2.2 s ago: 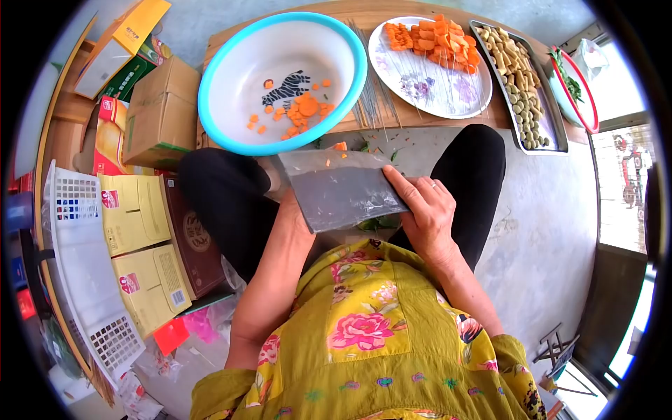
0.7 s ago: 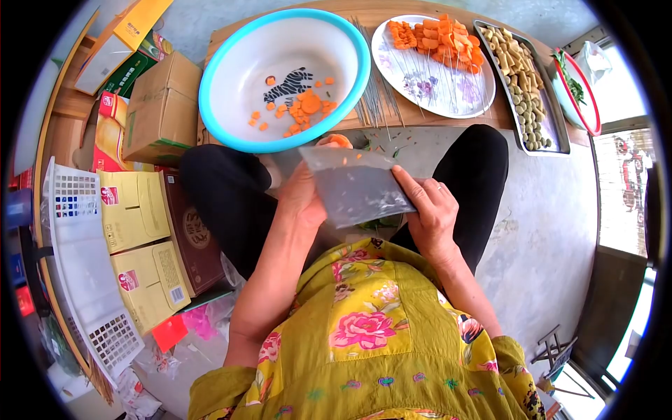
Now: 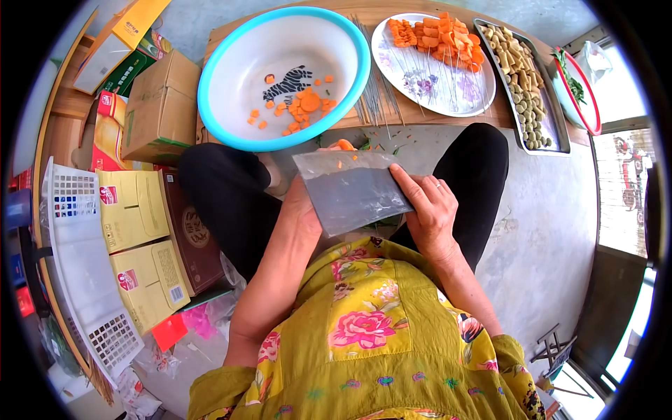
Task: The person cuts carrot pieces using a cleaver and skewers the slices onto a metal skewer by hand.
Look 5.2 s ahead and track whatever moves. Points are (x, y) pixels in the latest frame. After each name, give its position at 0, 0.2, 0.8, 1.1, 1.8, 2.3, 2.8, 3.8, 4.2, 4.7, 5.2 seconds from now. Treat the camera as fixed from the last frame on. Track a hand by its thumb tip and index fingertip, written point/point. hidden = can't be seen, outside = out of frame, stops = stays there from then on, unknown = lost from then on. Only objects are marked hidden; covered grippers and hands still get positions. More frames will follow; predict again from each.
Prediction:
cleaver with wooden handle: (357, 192) (370, 167) (433, 122) (429, 109) (420, 124) (416, 123) (418, 121) (428, 117) (437, 124) (419, 117) (441, 113)
handful of small carrot slices: (343, 146) (350, 152) (367, 167) (381, 172) (267, 76) (299, 89) (322, 79) (390, 164) (384, 168) (392, 172) (383, 170)
left hand: (325, 155)/(338, 145) (324, 145)/(336, 141) (366, 165)/(363, 153) (380, 173)/(379, 162) (263, 82)/(262, 77) (296, 93)/(302, 86) (316, 80)/(315, 78) (386, 162)/(388, 158) (377, 162)/(380, 158) (373, 148)/(396, 162) (374, 147)/(390, 155)
right hand: (411, 195)/(396, 165) (418, 197)/(403, 163) (402, 174)/(405, 165) (392, 168)/(401, 157) (404, 168)/(405, 164) (402, 165)/(402, 162) (403, 163)/(404, 161) (398, 165)/(406, 154) (408, 162)/(416, 153) (402, 167)/(400, 154) (413, 158)/(414, 151)

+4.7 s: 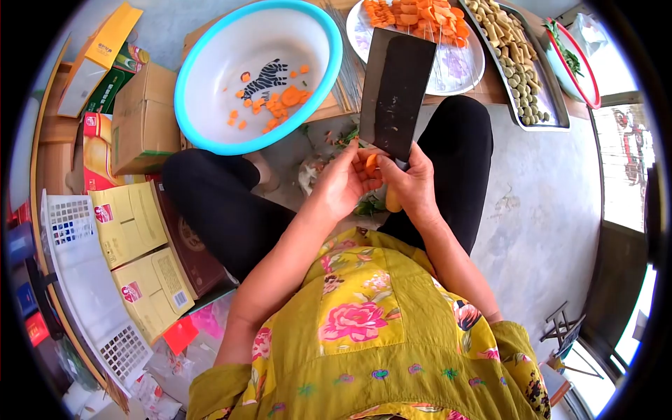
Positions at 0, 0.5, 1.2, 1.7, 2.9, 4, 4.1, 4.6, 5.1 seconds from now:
cleaver with wooden handle: (396, 102) (420, 96) (406, 95) (397, 95) (389, 97) (119, 91) (120, 110) (125, 114) (128, 111)
handful of small carrot slices: (372, 163) (361, 162) (289, 93) (259, 60) (290, 94) hidden hidden hidden hidden
left hand: (351, 139)/(376, 151) (349, 138)/(367, 145) (287, 102)/(286, 86) (265, 65)/(260, 59) (284, 104)/(284, 101) (138, 147)/(142, 157) (132, 151)/(136, 161) (129, 140)/(130, 152) (130, 140)/(120, 139)
right hand: (381, 158)/(378, 144) (392, 147)/(393, 138) (386, 140)/(388, 132) (381, 140)/(383, 133) (375, 141)/(375, 134) (313, 135)/(306, 120) (354, 131)/(346, 124) (382, 128)/(380, 129) (373, 123)/(369, 125)

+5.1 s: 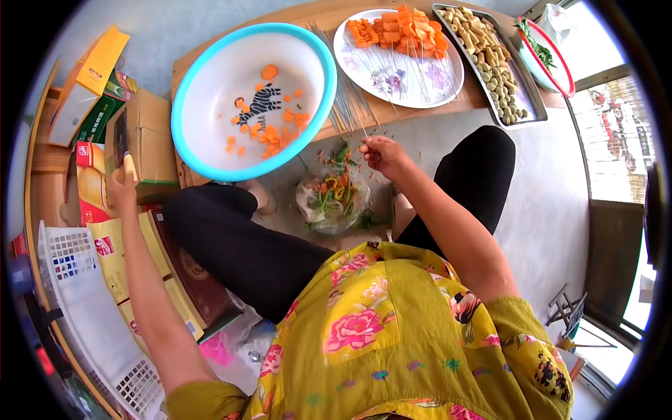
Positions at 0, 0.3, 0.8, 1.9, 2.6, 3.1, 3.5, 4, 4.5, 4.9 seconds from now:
thin metal skewer: (358, 118) (384, 169) (344, 180) (340, 54) (342, 62) (355, 72) (346, 76) (322, 101) (329, 98) (327, 98)
handful of small carrot slices: hidden hidden hidden hidden hidden (245, 129) (274, 116) (266, 92) (257, 64) (274, 59)
left hand: (127, 170)/(116, 169) (166, 141)/(168, 129) (359, 195)/(368, 204) (241, 112)/(244, 103) (295, 107)/(300, 98) (247, 129)/(238, 120) (277, 125)/(276, 107) (297, 120)/(306, 111) (254, 55)/(263, 52) (269, 49)/(282, 44)
right hand: (368, 140)/(363, 142) (388, 172)/(381, 174) (373, 226)/(366, 226) (338, 38)/(324, 44) (336, 39)/(325, 43) (347, 38)/(335, 43) (337, 37)/(325, 41) (303, 49)/(299, 54) (304, 40)/(298, 46) (297, 40)/(291, 45)

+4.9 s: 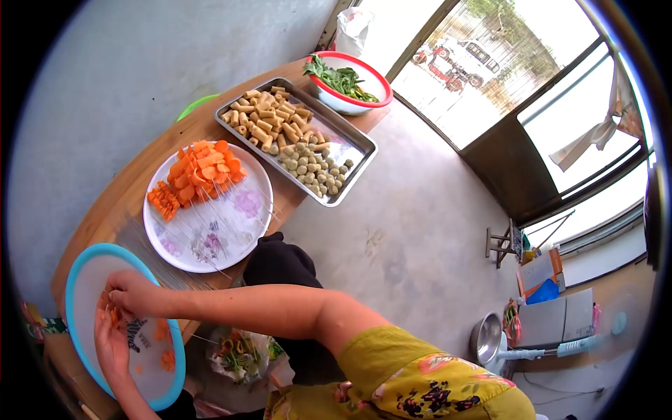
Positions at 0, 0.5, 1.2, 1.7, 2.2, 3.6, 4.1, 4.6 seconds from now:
thin metal skewer: (168, 325) (152, 320) (136, 319) (145, 330) (146, 329) (143, 323) (145, 329) (146, 329)
handful of small carrot slices: (112, 313) (107, 312) (94, 311) stops
left hand: (104, 310)/(108, 290) (95, 312)/(99, 296) (92, 312)/(91, 302) (86, 309)/(85, 305) (90, 308)/(86, 307) (89, 311)/(89, 302) (89, 310)/(86, 307) (91, 309)/(88, 308)
right hand: (114, 292)/(114, 299) (114, 302)/(113, 309) (114, 310)/(115, 318) (116, 321)/(118, 327) (115, 320)/(115, 325) (113, 311)/(114, 319) (115, 321)/(116, 328) (114, 320)/(117, 328)

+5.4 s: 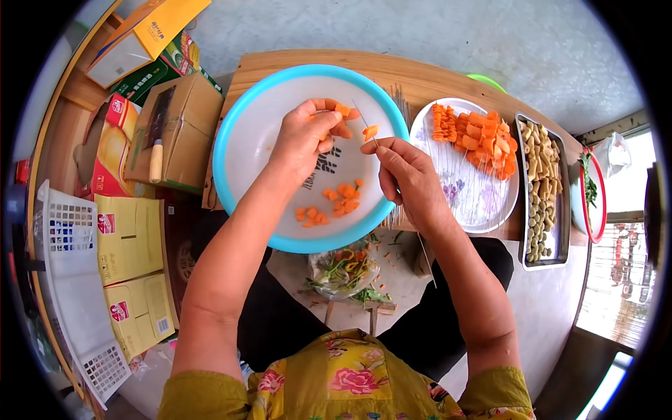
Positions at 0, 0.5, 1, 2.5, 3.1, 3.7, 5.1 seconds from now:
handful of small carrot slices: (336, 115) (337, 113) (339, 113) (345, 134) (355, 129) (357, 134) (334, 113)
left hand: (337, 116)/(340, 110) (337, 112)/(332, 106) (340, 114)/(337, 108) (344, 126)/(357, 121) (353, 127)/(357, 121) (357, 131)/(359, 130) (335, 110)/(329, 105)

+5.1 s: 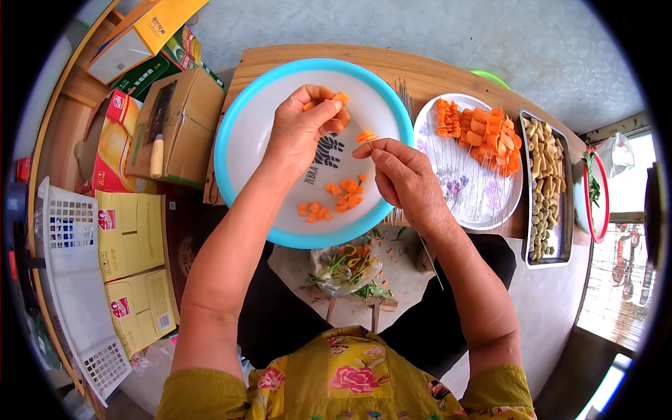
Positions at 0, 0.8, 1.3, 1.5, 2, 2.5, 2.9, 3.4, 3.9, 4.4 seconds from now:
thin metal skewer: (401, 195) (404, 188) (399, 195) (399, 195) (407, 185) (400, 189) (400, 190) (398, 192) (397, 194) (392, 179)
handful of small carrot slices: (337, 106) (341, 112) (341, 110) (341, 111) (350, 125) (368, 127) (367, 128) (366, 129) (364, 129) (355, 113)
left hand: (339, 103)/(333, 98) (338, 110)/(343, 106) (338, 107)/(336, 103) (339, 108)/(335, 105) (348, 124)/(355, 118) (334, 107)/(338, 103) (333, 106)/(333, 102) (336, 106)/(334, 104) (350, 119)/(349, 116) (340, 108)/(341, 102)
right hand: (378, 150)/(359, 158) (385, 144)/(367, 152) (375, 152)/(358, 162) (375, 152)/(358, 162) (388, 140)/(371, 148) (383, 144)/(366, 154) unknown

